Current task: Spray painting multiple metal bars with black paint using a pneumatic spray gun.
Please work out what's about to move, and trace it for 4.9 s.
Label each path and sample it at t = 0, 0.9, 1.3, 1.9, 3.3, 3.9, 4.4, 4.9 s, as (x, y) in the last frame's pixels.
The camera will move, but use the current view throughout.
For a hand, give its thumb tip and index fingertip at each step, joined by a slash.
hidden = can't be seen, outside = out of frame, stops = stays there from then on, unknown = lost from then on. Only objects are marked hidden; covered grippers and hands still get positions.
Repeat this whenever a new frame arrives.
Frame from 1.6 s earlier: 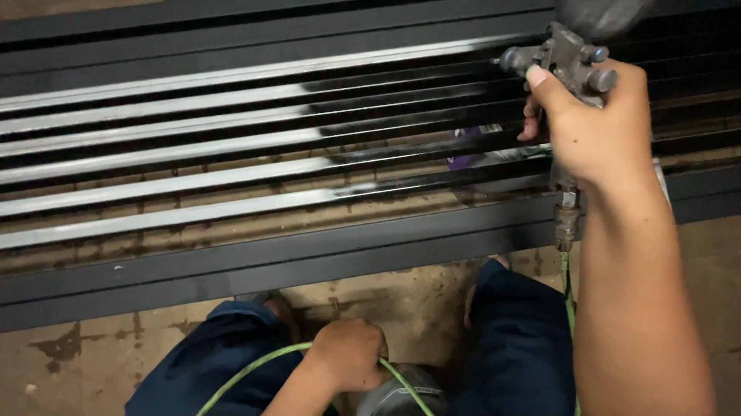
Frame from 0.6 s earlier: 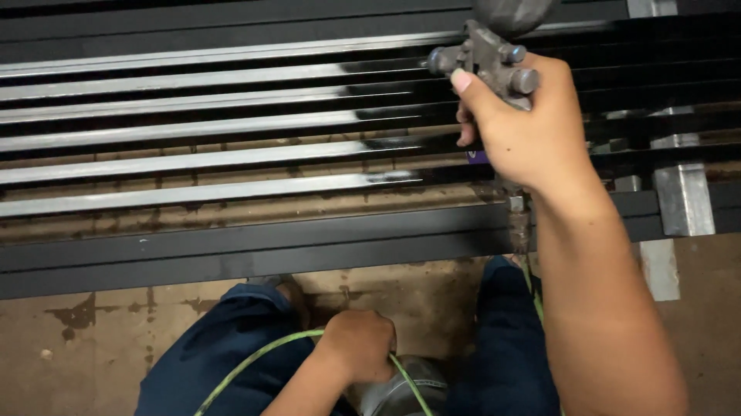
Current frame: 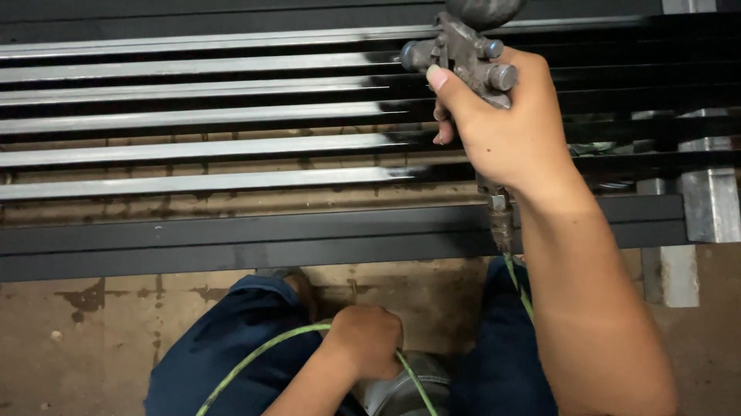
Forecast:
metal spray gun with paint cup: (464, 52) (557, 50) (611, 45) (704, 44) outside (700, 49) (661, 46) (628, 44)
green air hose: (403, 359) (417, 362) (416, 362) (419, 361) (422, 358) (420, 360) (417, 361) (414, 362)
left hand: (391, 361)/(380, 354) (404, 363)/(392, 360) (401, 366)/(389, 362) (396, 362)/(388, 360) (438, 382)/(408, 359) (431, 380)/(408, 354) (426, 377)/(395, 357) (421, 378)/(390, 356)
right hand: (436, 70)/(442, 95) (524, 63)/(527, 95) (573, 56)/(574, 89) (660, 47)/(655, 67) (715, 47)/outside (663, 45)/(707, 34) (625, 45)/(668, 40) (591, 40)/(613, 52)

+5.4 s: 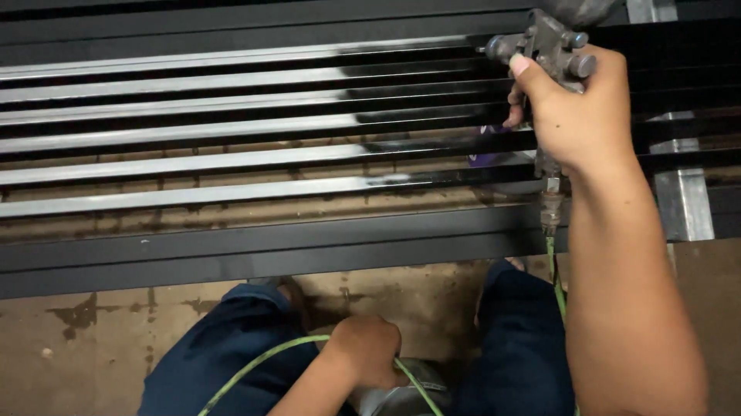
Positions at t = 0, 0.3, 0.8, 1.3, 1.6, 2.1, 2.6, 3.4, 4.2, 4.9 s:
metal spray gun with paint cup: (549, 49) (524, 48) (482, 49) (442, 53) (425, 56) (457, 58) (538, 51) (683, 24) outside outside
green air hose: (401, 366) (398, 367) (396, 370) (393, 372) (393, 374) (400, 374) (408, 370) (428, 366) (433, 365) (459, 362)
left hand: (408, 382)/(387, 362) (404, 382)/(373, 370) (399, 385)/(373, 367) (397, 388)/(372, 367) (395, 389)/(372, 367) (385, 382)/(370, 375) (408, 383)/(382, 366) (453, 395)/(398, 370) (460, 397)/(397, 378) (487, 398)/(428, 381)
right hand: (520, 57)/(523, 78) (495, 60)/(501, 86) (457, 63)/(461, 87) (418, 67)/(426, 98) (401, 72)/(412, 97) (431, 70)/(438, 94) (508, 59)/(509, 88) (638, 29)/(644, 53) (465, 14)/outside outside/(477, 38)

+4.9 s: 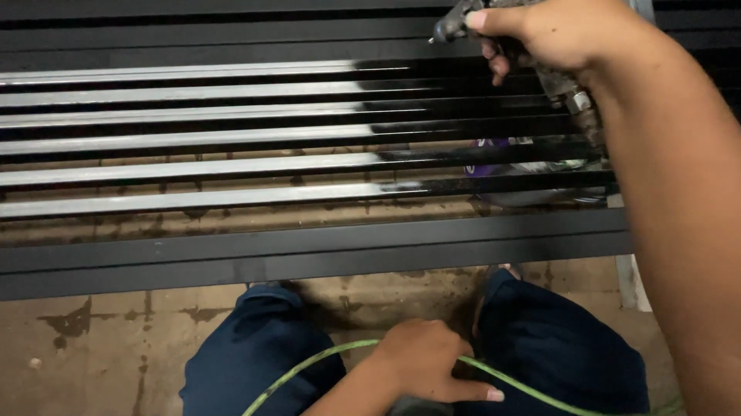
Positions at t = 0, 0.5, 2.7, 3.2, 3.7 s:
metal spray gun with paint cup: (500, 6) (606, 24) outside outside outside
green air hose: (468, 361) (479, 375) hidden hidden outside
left hand: (497, 394)/(437, 381) (505, 410)/(450, 389) unknown
right hand: (472, 18)/(485, 56) (574, 42)/(581, 36) outside outside outside/(712, 214)

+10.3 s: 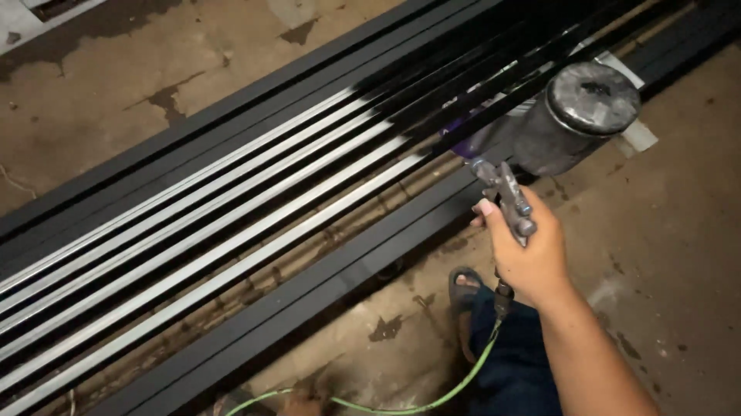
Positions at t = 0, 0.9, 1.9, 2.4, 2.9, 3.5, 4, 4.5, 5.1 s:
metal spray gun with paint cup: (507, 183) (462, 212) (378, 259) (404, 238) (436, 211) (484, 184) (438, 214) (388, 242) (380, 247)
green air hose: (376, 411) outside outside outside outside outside outside outside outside
left hand: (325, 389)/(311, 371) outside outside outside outside outside outside/(333, 413) outside outside
right hand: (486, 203)/(483, 203) (445, 226)/(453, 251) (368, 282)/(384, 301) (390, 255)/(404, 280) (421, 225)/(431, 247) (466, 198)/(470, 222) (421, 229)/(430, 247) (376, 259)/(393, 277) (365, 263)/(387, 284)

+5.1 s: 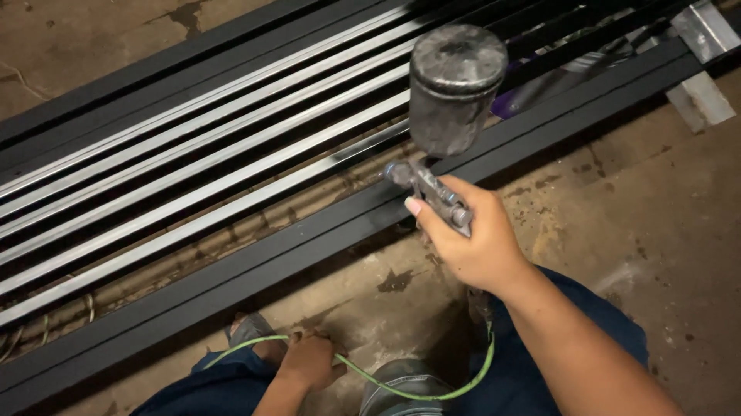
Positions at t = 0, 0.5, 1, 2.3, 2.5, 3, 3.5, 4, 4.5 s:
metal spray gun with paint cup: (431, 187) (473, 155) (519, 130) (480, 146) (452, 155) (404, 175) (441, 149) (495, 128) (535, 121)
right hand: (412, 203)/(433, 227) (450, 171)/(460, 199) (493, 143)/(497, 171) (458, 165)/(468, 194) (434, 177)/(446, 201) (388, 194)/(407, 218) (423, 168)/(432, 186) (474, 142)/(480, 170) (509, 133)/(512, 156)

